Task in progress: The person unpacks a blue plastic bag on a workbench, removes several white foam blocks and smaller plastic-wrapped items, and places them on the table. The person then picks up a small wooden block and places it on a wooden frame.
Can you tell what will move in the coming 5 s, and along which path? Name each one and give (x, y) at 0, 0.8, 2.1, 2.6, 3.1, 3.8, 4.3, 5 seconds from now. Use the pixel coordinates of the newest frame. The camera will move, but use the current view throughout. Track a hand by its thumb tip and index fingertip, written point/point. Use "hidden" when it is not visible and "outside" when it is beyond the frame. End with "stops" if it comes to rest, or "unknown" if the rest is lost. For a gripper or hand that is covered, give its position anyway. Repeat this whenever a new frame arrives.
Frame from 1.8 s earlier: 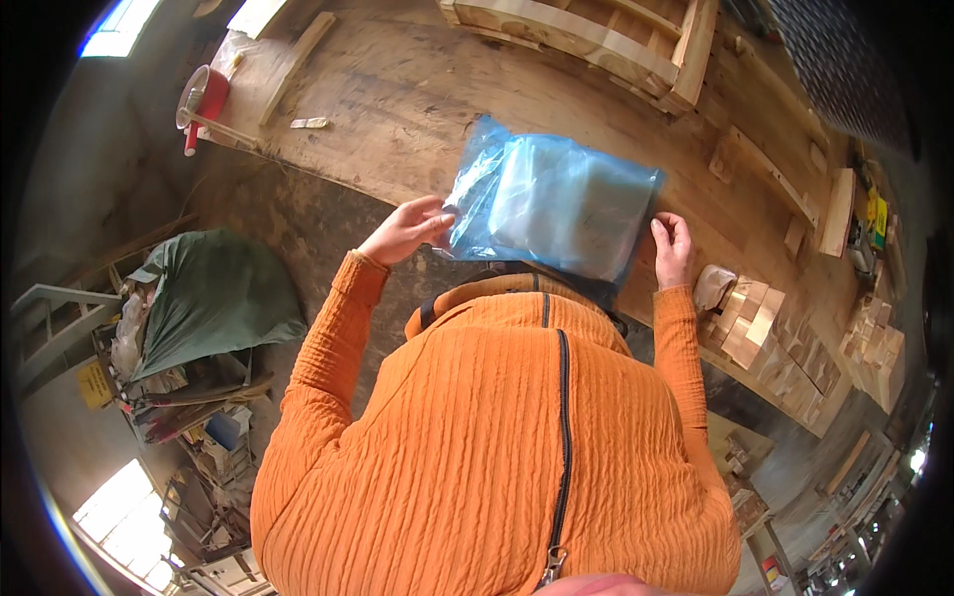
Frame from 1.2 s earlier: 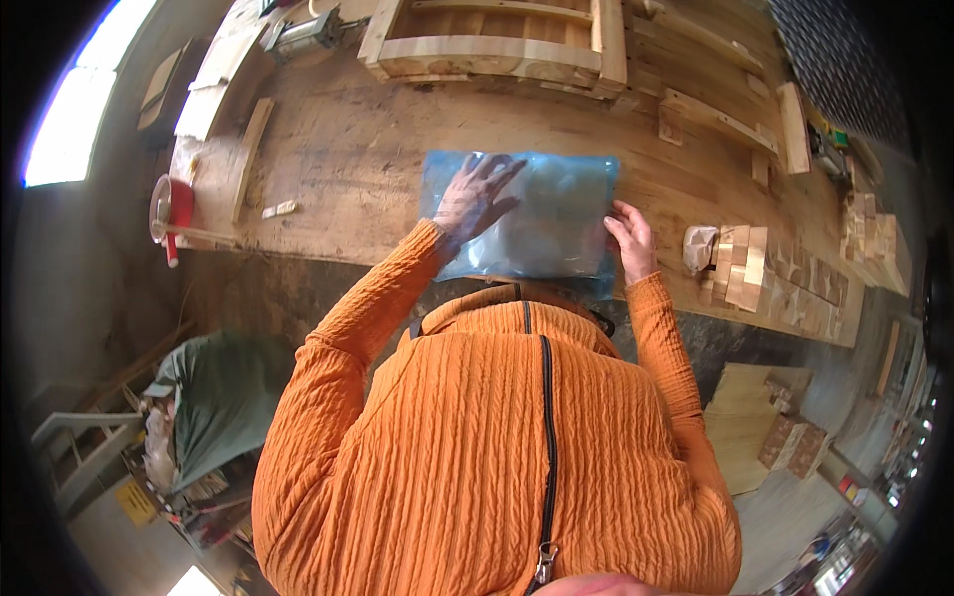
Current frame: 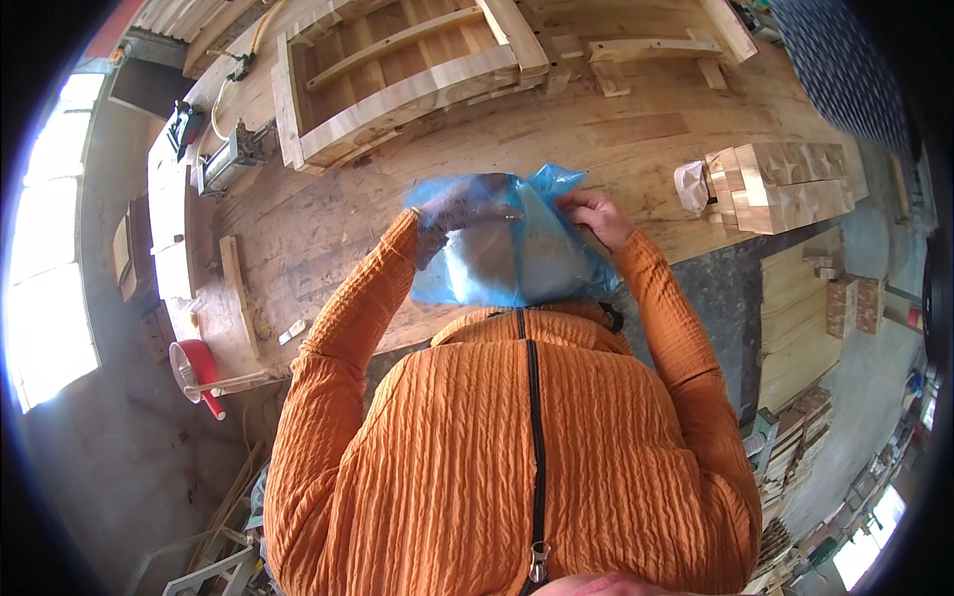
blue plastic bag: (514, 241) (490, 238) (453, 232) stops
thick stack of clear plastic bags: (514, 250) (500, 248) (375, 222) (448, 256) (492, 255) (480, 294) (480, 290) (407, 164)
left hand: (518, 220)/(522, 186) (482, 269)/(494, 223) (341, 249)/(359, 223) (392, 251)/(424, 227) (434, 243)/(459, 234) (434, 279)/(452, 218) (429, 283)/(442, 220) (338, 170)/(364, 148)
right hand: (567, 213)/(547, 203) (531, 189)/(530, 150) (520, 133)/(519, 122) (452, 169)/(441, 185) (534, 212)/(507, 214) (506, 227)/(486, 230) (560, 177)/(560, 199) (515, 71)/(469, 101)

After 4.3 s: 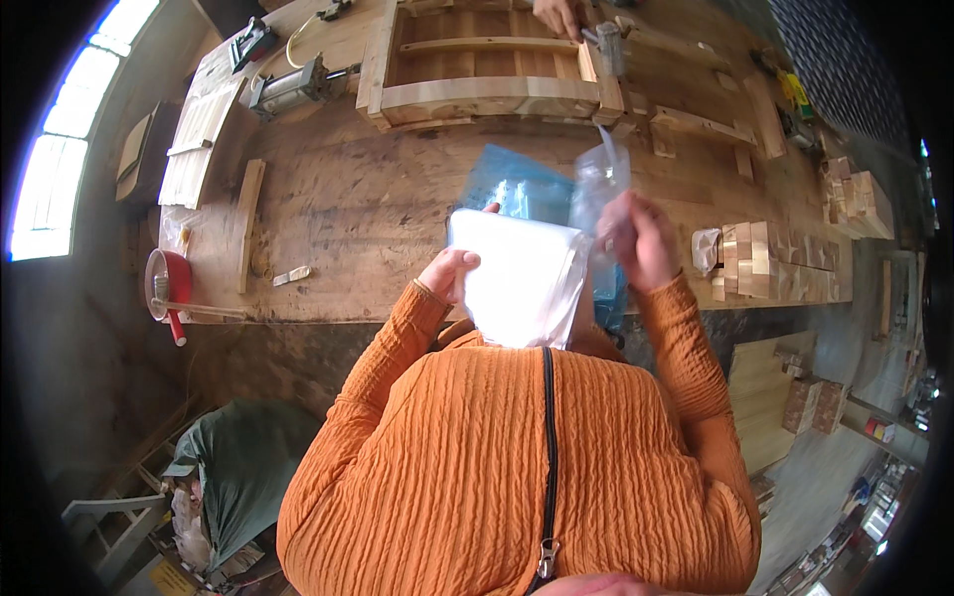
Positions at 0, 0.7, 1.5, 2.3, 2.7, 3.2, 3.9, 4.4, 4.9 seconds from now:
thick stack of clear plastic bags: (522, 277) (527, 131) (549, 252) (496, 288) (503, 298) (515, 294) (540, 301) (528, 278) (572, 262)
small stack of clear plastic bags: hidden hidden hidden hidden hidden hidden hidden (448, 261) (406, 238)
left hand: (478, 255)/(497, 209) (450, 116)/(474, 111) (523, 262)/(519, 207) (469, 252)/(490, 231) (474, 256)/(499, 235) (447, 239)/(504, 235) (483, 265)/(495, 247) (431, 237)/(437, 214) (382, 210)/(353, 182)
right hand: (627, 200)/(621, 218) (639, 103)/(584, 111) (586, 249)/(564, 240) (549, 248)/(531, 246) (547, 256)/(520, 236) (567, 253)/(510, 242) (637, 279)/(604, 275) (593, 288)/(570, 243) (617, 269)/(590, 237)

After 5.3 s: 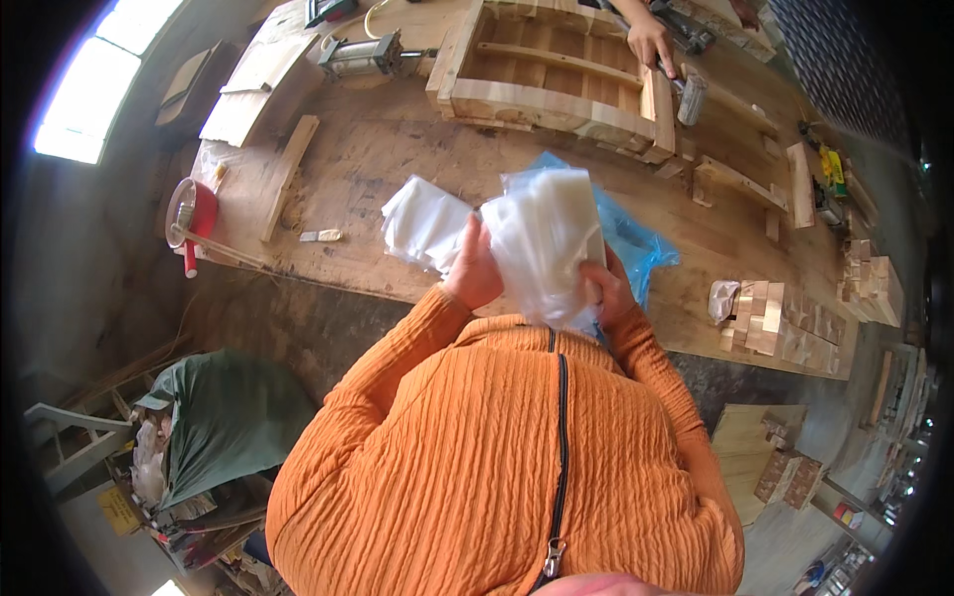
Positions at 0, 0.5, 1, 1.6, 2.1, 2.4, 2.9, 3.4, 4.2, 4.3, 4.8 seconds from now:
thick stack of clear plastic bags: (546, 246) (561, 237) (666, 294) (674, 310) (690, 298) (667, 292) (692, 285) (709, 281) (787, 217) (781, 216) (787, 266)
single clear plastic bag: hidden hidden hidden hidden hidden hidden hidden (667, 311) (706, 226) (699, 223) (702, 287)
left hand: (465, 209)/(529, 205) (527, 228)/(557, 219) (637, 315)/(647, 282) (654, 306)/(676, 286) (686, 290)/(682, 279) (673, 306)/(677, 278) (701, 264)/(697, 238) (729, 267)/(720, 211) (676, 223)/(695, 227) (672, 229)/(677, 223) (706, 225)/(695, 209)
right hand: (590, 266)/(581, 233) (583, 269)/(595, 231) (652, 329)/(671, 284) (678, 329)/(695, 309) (700, 319)/(689, 309) (671, 311)/(681, 295) (701, 269)/(680, 250) (709, 294)/(685, 265) (808, 214)/(792, 200) (803, 213)/(788, 200) (815, 267)/(789, 229)

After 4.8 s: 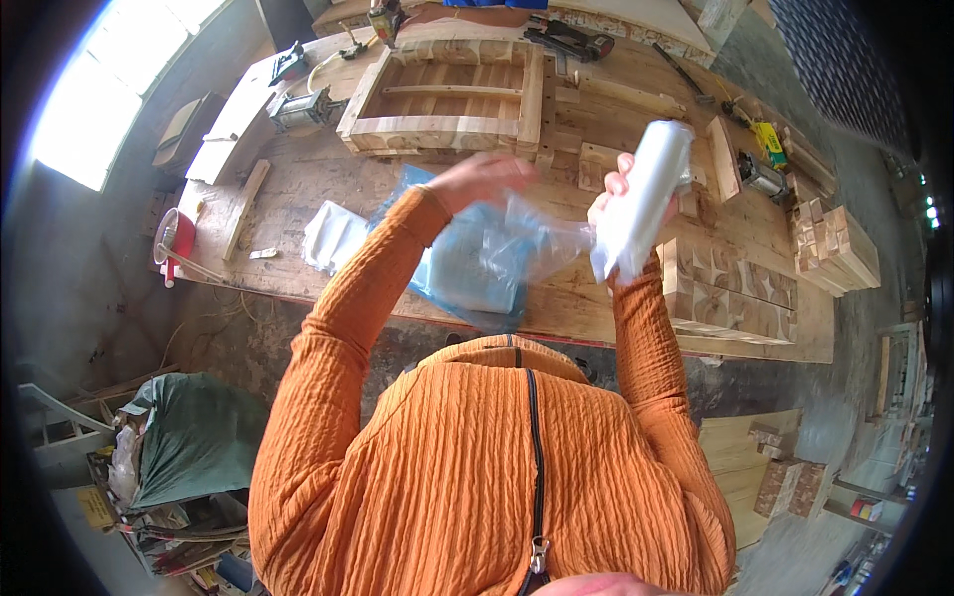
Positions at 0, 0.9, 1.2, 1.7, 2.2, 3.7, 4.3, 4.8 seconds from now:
thick stack of clear plastic bags: (641, 201) (581, 223) (577, 223) (587, 245) (522, 289) (560, 305) stops
single clear plastic bag: (540, 241) (528, 220) (511, 234) (507, 248) (499, 242) (521, 209) (567, 237) (575, 233)
left hand: (528, 181)/(542, 180) (516, 198)/(519, 198) (476, 196)/(486, 194) (496, 242)/(485, 239) (505, 229)/(484, 223) (517, 274)/(553, 250) (528, 311)/(541, 277) (559, 293)/(577, 298)
right hand: (678, 193)/(632, 163) (575, 230)/(564, 195) (567, 234)/(558, 199) (578, 268)/(570, 216) (535, 298)/(530, 263) (557, 272)/(536, 270) (572, 300)/(585, 266) (590, 318)/(598, 308)

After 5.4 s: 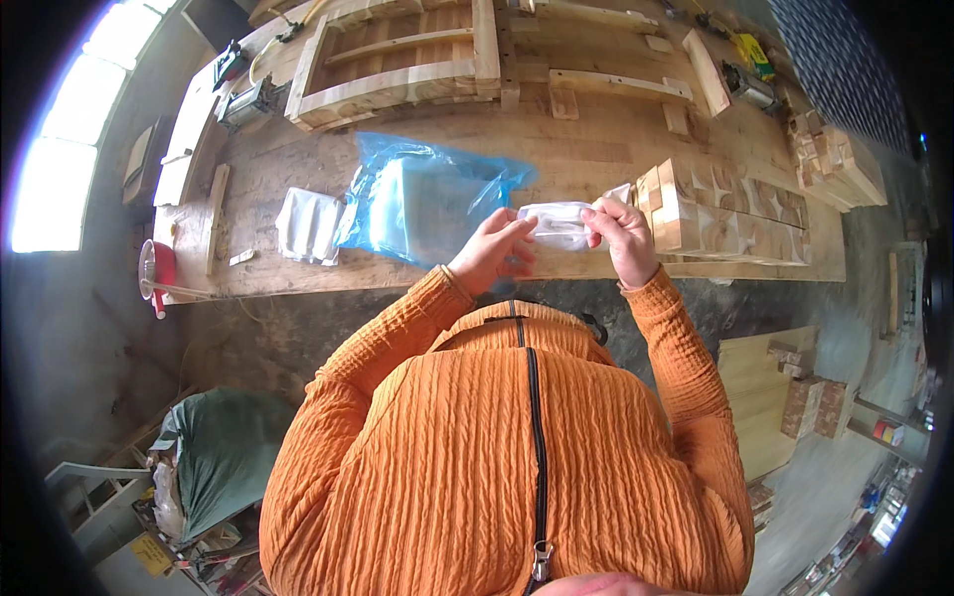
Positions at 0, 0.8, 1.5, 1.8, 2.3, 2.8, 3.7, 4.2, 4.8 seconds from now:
blue plastic bag: (432, 201) (432, 201) (403, 207) (418, 207) (413, 205) (404, 188) (422, 188) stops
thick stack of clear plastic bags: (563, 225) (552, 209) (536, 208) stops
single clear plastic bag: (574, 222) (552, 202) (536, 204) stops
folded bundle of clear plastic bags: hidden hidden hidden (429, 213) (427, 209) (401, 196) (324, 184) (355, 202) (344, 194)
left hand: (530, 218)/(530, 230) (528, 258)/(522, 249) (383, 205)/(401, 210) (419, 202)/(417, 208) (408, 177)/(428, 187) (373, 185)/(385, 176) (303, 186)/(329, 172) (324, 196)/(361, 188) (325, 195)/(355, 186)
right hand: (588, 207)/(592, 234) (586, 249)/(596, 252) (503, 231)/(511, 211) (508, 227)/(527, 213) (476, 215)/(482, 213) (461, 214)/(489, 189) (329, 198)/(344, 178) (363, 201)/(373, 190) (390, 197)/(363, 204)

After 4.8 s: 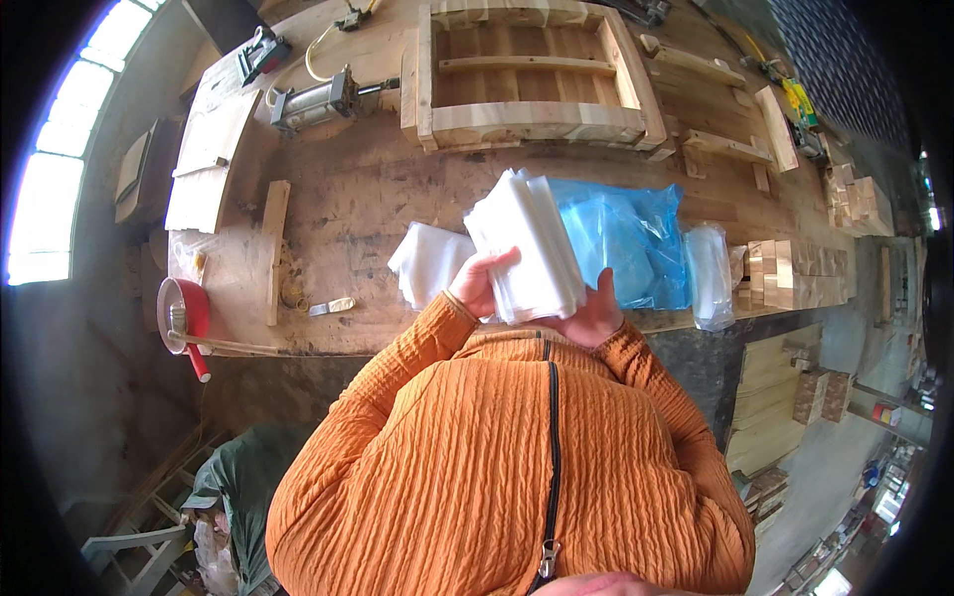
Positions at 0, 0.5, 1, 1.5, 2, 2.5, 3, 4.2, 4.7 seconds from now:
folded bundle of clear plastic bags: (525, 247) (529, 249) (526, 259) (529, 272) (503, 276) (447, 302) (482, 374) (273, 374) (325, 348)
yellow rubber band: hidden hidden hidden hidden hidden hidden hidden (289, 328) (344, 328)
left hand: (506, 248)/(531, 236) (512, 249)/(520, 239) (533, 292)/(519, 236) (439, 275)/(506, 249) (517, 291)/(508, 271) (470, 297)/(462, 283) (494, 389)/(501, 352) (276, 386)/(291, 356) (329, 359)/(342, 329)
right hand: (591, 260)/(543, 259) (575, 252)/(570, 226) (549, 294)/(545, 258) (566, 280)/(541, 254) (529, 289)/(528, 255) (506, 338)/(483, 309) (461, 366)/(430, 331) (288, 327)/(286, 314) (352, 338)/(342, 322)

